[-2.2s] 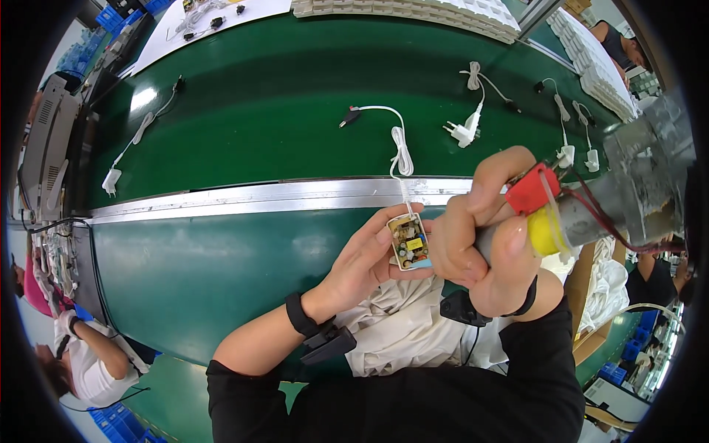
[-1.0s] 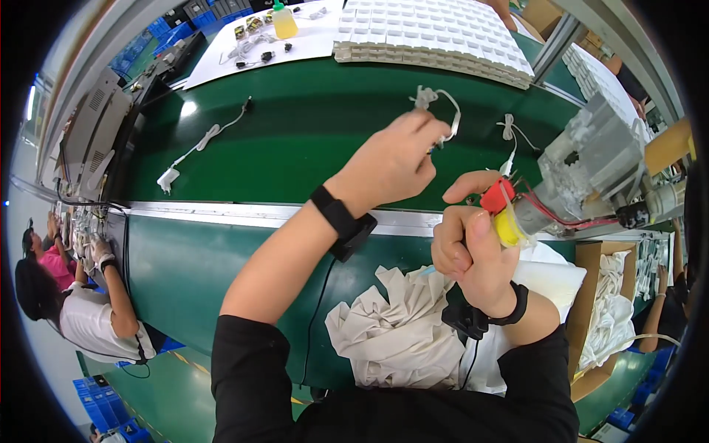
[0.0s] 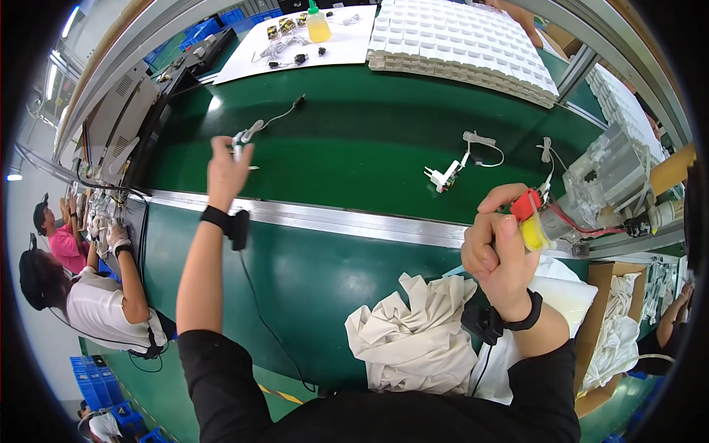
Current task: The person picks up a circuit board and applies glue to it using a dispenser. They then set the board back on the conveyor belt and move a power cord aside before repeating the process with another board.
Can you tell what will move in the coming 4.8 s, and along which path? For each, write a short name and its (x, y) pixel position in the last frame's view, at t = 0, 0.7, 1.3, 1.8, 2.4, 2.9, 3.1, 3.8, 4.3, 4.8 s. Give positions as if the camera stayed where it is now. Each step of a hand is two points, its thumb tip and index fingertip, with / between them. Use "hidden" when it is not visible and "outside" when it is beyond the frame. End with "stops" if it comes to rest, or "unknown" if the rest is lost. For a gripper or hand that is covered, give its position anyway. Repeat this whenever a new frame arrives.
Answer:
glue dispenser with red switch and blue nozzle: (535, 231) (538, 192) (523, 191) (513, 207) (507, 212) (506, 218) (523, 211) (546, 229) (544, 227) (532, 224)
white corded adapter with exposed circuit board: (237, 153) (443, 256) (437, 249) (433, 244) (439, 248) (441, 248) (444, 248) (473, 180) (465, 189) (465, 189)
left hand: (247, 150)/(237, 144) (451, 257)/(458, 239) unknown
right hand: (515, 216)/(490, 206) (518, 171)/(499, 170) (506, 175)/(492, 176) (500, 196)/(484, 194) (492, 204)/(478, 200) (490, 210)/(472, 205) (505, 204)/(478, 199) (526, 214)/(500, 202) (523, 211)/(501, 201) (509, 208)/(488, 198)

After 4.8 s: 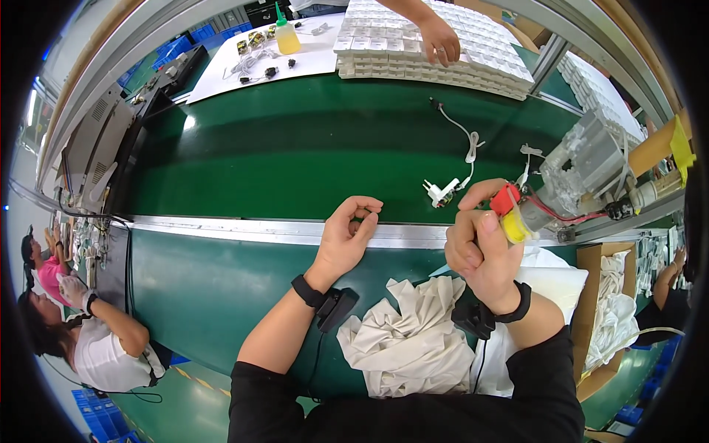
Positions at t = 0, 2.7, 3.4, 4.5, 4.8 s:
glue dispenser with red switch and blue nozzle: (516, 225) (507, 232) (520, 248) (508, 272) (500, 274)
left hand: (374, 217)/(378, 206) (373, 225)/(377, 216) (379, 234)/(383, 222) (369, 248)/(372, 235) (363, 250)/(366, 238)
right hand: (491, 213)/(468, 203) (481, 220)/(460, 214) (487, 237)/(469, 228) (478, 254)/(454, 243) (472, 254)/(450, 245)

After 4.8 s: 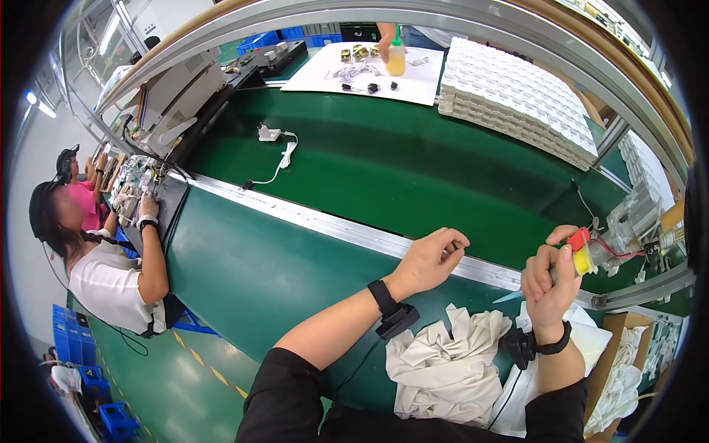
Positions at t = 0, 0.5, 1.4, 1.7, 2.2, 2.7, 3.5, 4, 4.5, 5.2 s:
glue dispenser with red switch and blue nozzle: (583, 259) (580, 255) (600, 271) (603, 266) (609, 260) (591, 222) (607, 230) (597, 216) (579, 213) (576, 217)
white corded adapter with exposed circuit board: (269, 134) (269, 134) (269, 134) (269, 134) (269, 134) (315, 124) (484, 141) (533, 261) (514, 252) (512, 260)
left hand: (459, 253)/(464, 243) (453, 252)/(456, 243) (473, 267)/(476, 258) (474, 264)/(478, 255) (456, 247)/(460, 234) (312, 132)/(318, 120) (441, 127)/(455, 142) (520, 277)/(524, 263) (509, 273)/(516, 254) (508, 278)/(516, 259)
right hand: (570, 243)/(553, 239) (569, 239)/(550, 234) (589, 255)/(574, 253) (591, 248)/(577, 246) (596, 242)/(582, 241) (579, 207)/(565, 206) (595, 214)/(582, 214) (587, 200)/(572, 201) (573, 200)/(557, 201) (571, 202)/(554, 207)

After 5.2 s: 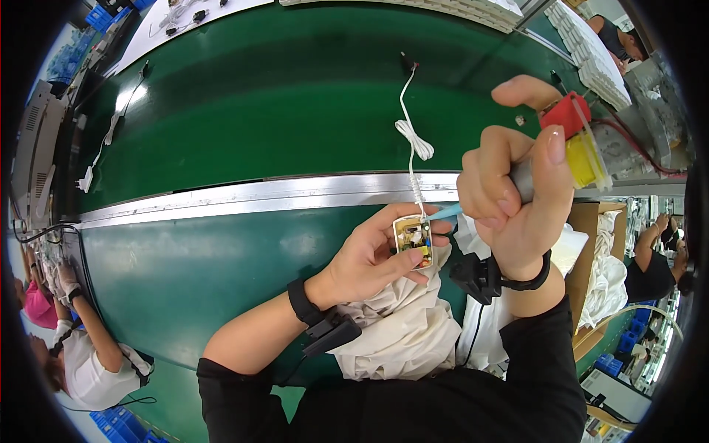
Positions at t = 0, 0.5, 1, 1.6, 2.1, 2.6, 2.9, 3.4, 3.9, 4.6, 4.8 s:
glue dispenser with red switch and blue nozzle: (583, 161) (557, 214) (551, 210) (528, 231) (575, 226) (619, 288) (631, 287) (651, 313) (645, 248) (576, 167) (569, 165)
white corded adapter with exposed circuit board: (413, 241) (377, 240) (375, 237) (380, 239) (385, 241) (361, 136) (367, 135) stops
white corded adapter with exposed circuit board: (85, 181) (85, 181) (85, 181) (85, 181) (85, 181) (85, 181) (85, 181) (103, 172) (323, 203) (399, 249) (396, 240)
left hand: (420, 251)/(431, 207) (392, 231)/(404, 194) (388, 227)/(403, 192) unknown
right hand: (566, 113)/(508, 119) (551, 172)/(491, 171) (547, 171)/(475, 149) (534, 209)/(465, 188) (576, 198)/(481, 131) (603, 272)/(534, 208) (612, 274)/(549, 210) (651, 318)/(579, 247) (641, 216)/(565, 173) (560, 123)/(505, 125) (553, 123)/(497, 129)

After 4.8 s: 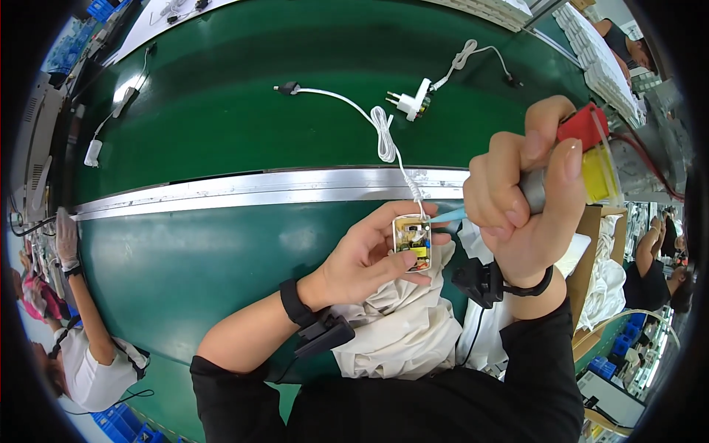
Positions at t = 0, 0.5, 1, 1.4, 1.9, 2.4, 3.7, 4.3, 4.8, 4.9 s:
glue dispenser with red switch and blue nozzle: (597, 175) (597, 205) (574, 223) (549, 247) (531, 254) (624, 241) (658, 311) (663, 309) (661, 294) (662, 271)
white corded adapter with exposed circuit board: (412, 243) (402, 230) (394, 230) (401, 236) (413, 236) (425, 237) (480, 128) stops
white corded adapter with exposed circuit board: (93, 153) (93, 153) (93, 153) (93, 153) (93, 153) (93, 153) (130, 137) (181, 129) (367, 187) (388, 214)
left hand: (417, 256)/(432, 208) (404, 240)/(420, 197) (392, 237)/(409, 193) (383, 229)/(415, 198) unknown
right hand: (585, 130)/(527, 132) (595, 166)/(515, 134) (578, 189)/(501, 168) (543, 234)/(469, 189) (525, 253)/(450, 187) (632, 227)/(532, 144) (664, 320)/(599, 244) (672, 314)/(611, 239) (670, 287)/(606, 221) (668, 249)/(599, 195)

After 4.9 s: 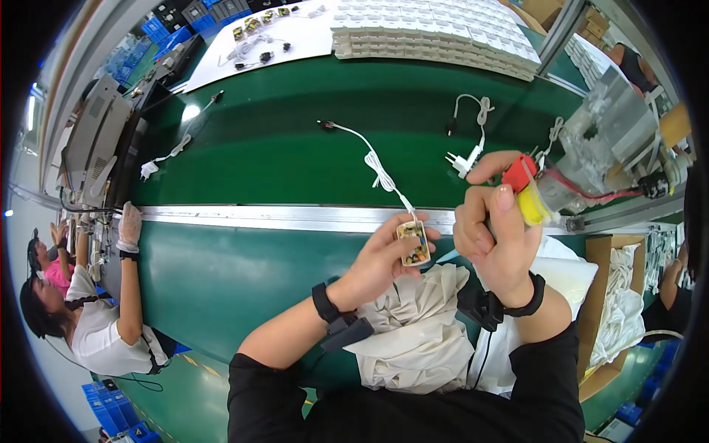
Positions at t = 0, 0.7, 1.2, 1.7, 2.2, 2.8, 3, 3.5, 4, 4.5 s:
glue dispenser with red switch and blue nozzle: (534, 205) (496, 174) (487, 176) (471, 202) (470, 198) (455, 208) (453, 201) (493, 200) (513, 257) (527, 270)
white corded adapter with exposed circuit board: (413, 244) (422, 252) (422, 254) (416, 249) (410, 244) (413, 245) (414, 241) (420, 240) (409, 153) (385, 210)
left hand: (412, 234)/(422, 217) (421, 252)/(435, 222) (421, 254)/(434, 225) unknown
right hand: (505, 183)/(473, 175) (485, 156)/(458, 157) (480, 155)/(453, 157) (472, 194)/(445, 191) (473, 188)/(444, 185) (456, 206)/(438, 201) (456, 203)/(433, 178) (481, 193)/(448, 172) (487, 244)/(454, 218) (496, 248)/(469, 223)

